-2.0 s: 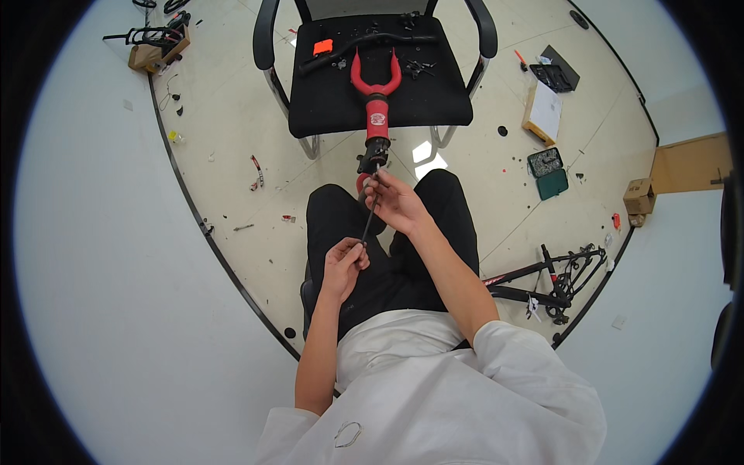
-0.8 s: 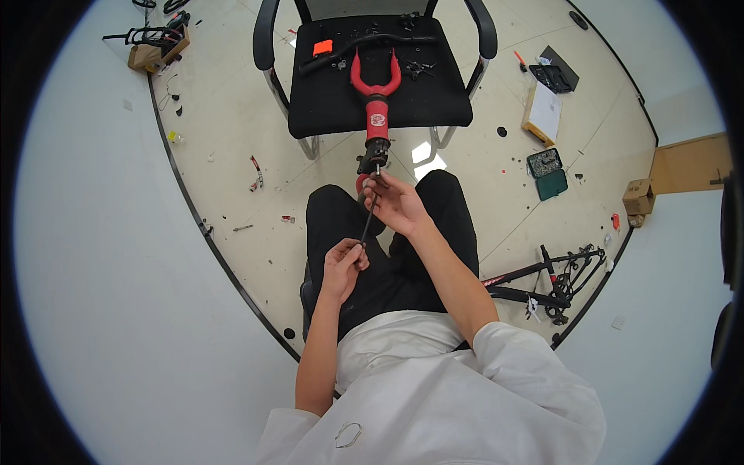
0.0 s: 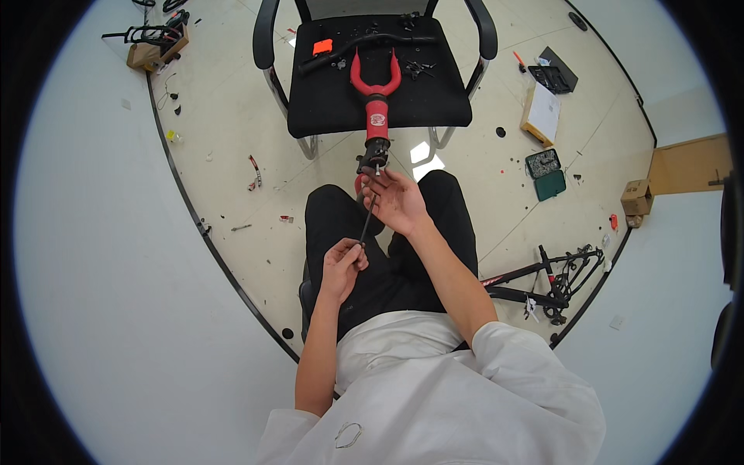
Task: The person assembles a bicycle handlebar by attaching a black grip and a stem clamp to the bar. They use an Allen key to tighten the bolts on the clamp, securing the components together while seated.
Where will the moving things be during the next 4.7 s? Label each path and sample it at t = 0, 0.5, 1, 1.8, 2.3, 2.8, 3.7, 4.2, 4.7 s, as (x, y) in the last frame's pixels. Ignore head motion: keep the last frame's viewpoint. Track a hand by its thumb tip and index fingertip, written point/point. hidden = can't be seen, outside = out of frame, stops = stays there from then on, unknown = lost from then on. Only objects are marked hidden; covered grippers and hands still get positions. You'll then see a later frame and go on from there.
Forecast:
right hand: (389, 170)/(367, 170) (383, 170)/(371, 172) (378, 169)/(374, 175) (383, 168)/(369, 171) (378, 166)/(374, 176) (379, 167)/(365, 175) (379, 173)/(376, 176) (370, 177)/(371, 174) (369, 182)/(373, 179)

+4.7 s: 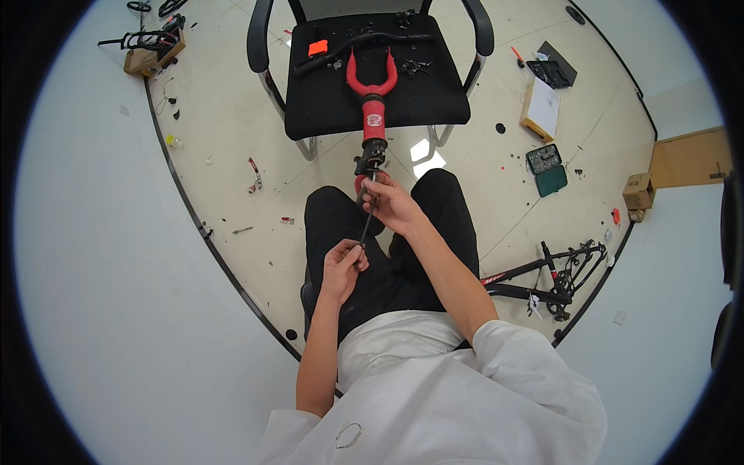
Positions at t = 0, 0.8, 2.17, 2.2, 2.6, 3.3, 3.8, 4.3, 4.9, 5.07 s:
black Allen key: (367, 221) hidden (375, 234) (376, 234) (407, 184) (429, 77) (420, 83) stops
round top cap with bolt: (374, 165) (405, 172) hidden hidden hidden hidden hidden hidden hidden hidden
right hand: (368, 182)/(372, 179) (412, 178)/(409, 180) (378, 225)/(363, 238) (378, 223)/(364, 236) (396, 182)/(382, 196) (412, 96)/(416, 90) (392, 182)/(378, 184) (387, 144)/(363, 160) stops

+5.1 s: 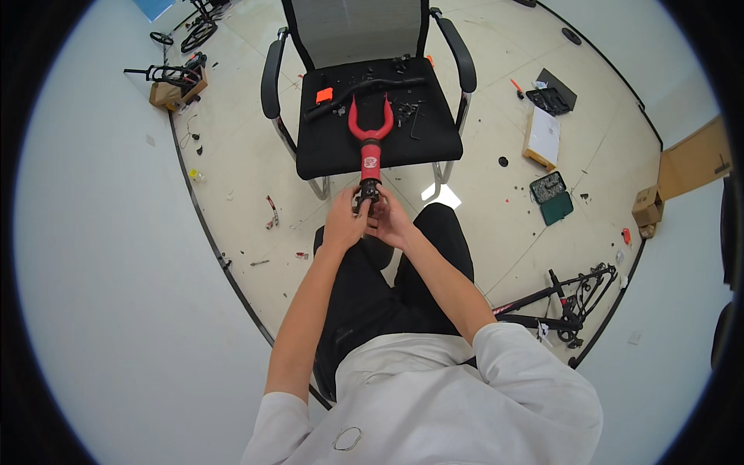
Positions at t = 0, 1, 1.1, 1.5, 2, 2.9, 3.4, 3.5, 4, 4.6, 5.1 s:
black handlebar stem: (367, 195) (368, 204) (368, 206) (361, 224) (406, 247) (368, 284) (339, 302) (339, 304) (341, 296) (344, 249) (339, 237)
black stem clamp faceplate: hidden hidden hidden hidden hidden hidden (412, 111) (409, 111) (415, 113) (434, 244) (355, 226)
left hand: (368, 201)/(360, 189) (367, 211)/(363, 192) (367, 212)/(363, 193) (361, 230)/(357, 214) (395, 260)/(393, 251) (386, 291)/(382, 285) (360, 305)/(355, 304) (358, 307)/(352, 305) (359, 299)/(353, 298) (362, 251)/(351, 249) (354, 244)/(341, 228)
right hand: (380, 186)/(365, 202) (385, 199)/(359, 204) (384, 201)/(358, 205) (375, 219)/(357, 222) (399, 262)/(406, 233) (413, 172)/(415, 170) (407, 115)/(412, 108) (405, 116)/(411, 111) (411, 122)/(421, 117) (440, 241)/(429, 240) (360, 242)/(357, 216)

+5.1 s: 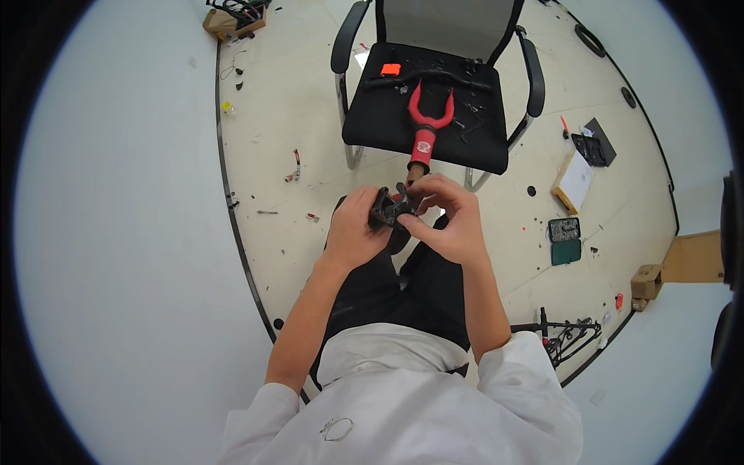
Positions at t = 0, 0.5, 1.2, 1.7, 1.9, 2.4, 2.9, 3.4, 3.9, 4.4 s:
black handlebar stem: (382, 209) (383, 208) (389, 214) (390, 237) (390, 252) (390, 260) (383, 246) (378, 235) (386, 247) (391, 256)
black stem clamp faceplate: (405, 203) (397, 208) (403, 208) (404, 231) (404, 246) (410, 253) (424, 235) (432, 236) (413, 235) (412, 250)
left hand: (390, 221)/(383, 201) (385, 218)/(380, 198) (395, 224)/(397, 189) (395, 248)/(400, 215) (395, 262)/(401, 231) (400, 275)/(396, 242) (389, 261)/(384, 239) (376, 237)/(385, 224) (395, 261)/(393, 237) (399, 266)/(399, 240)
right hand: (405, 221)/(410, 194) (396, 219)/(402, 197) (407, 210)/(405, 201) (402, 237)/(402, 228) (397, 257)/(402, 244) (406, 262)/(409, 252) (420, 245)/(418, 241) (437, 237)/(428, 238) (415, 245)/(416, 233) (404, 260)/(410, 248)

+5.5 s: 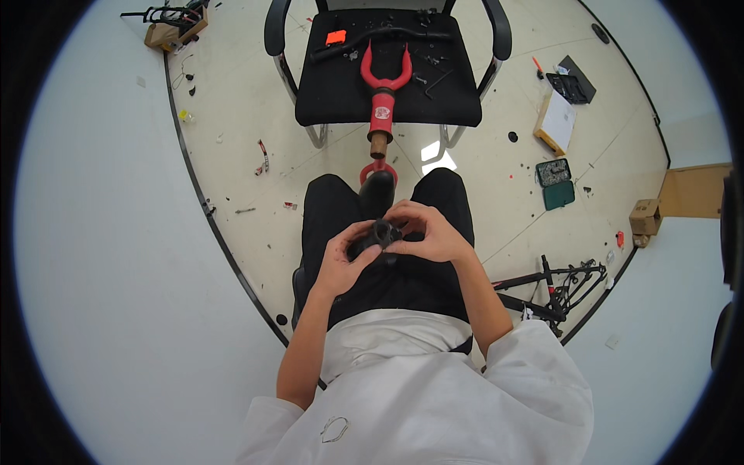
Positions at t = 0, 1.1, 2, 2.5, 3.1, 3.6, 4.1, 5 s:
black handlebar stem: (370, 238) (352, 238) (337, 231) (363, 185) (328, 243) (339, 314) (369, 321) (363, 316)
black stem clamp faceplate: (394, 231) (455, 92) stops
black handlebar with grips: (379, 31) (379, 31) (390, 31) (430, 113) (376, 155) (313, 335) (379, 334) (362, 307)
left hand: (377, 248)/(376, 225) (351, 232)/(357, 228) (334, 222)/(342, 217) (374, 202)/(368, 180) (322, 243)/(348, 220) (344, 318)/(355, 293) (369, 318)/(383, 299) (373, 313)/(378, 304)
right hand: (392, 250)/(384, 225) (450, 100)/(460, 90) (424, 41)/(429, 31) (444, 183)/(445, 183) (419, 222)/(421, 202) (395, 327)/(376, 311) (429, 332)/(452, 310) (408, 317)/(415, 290)

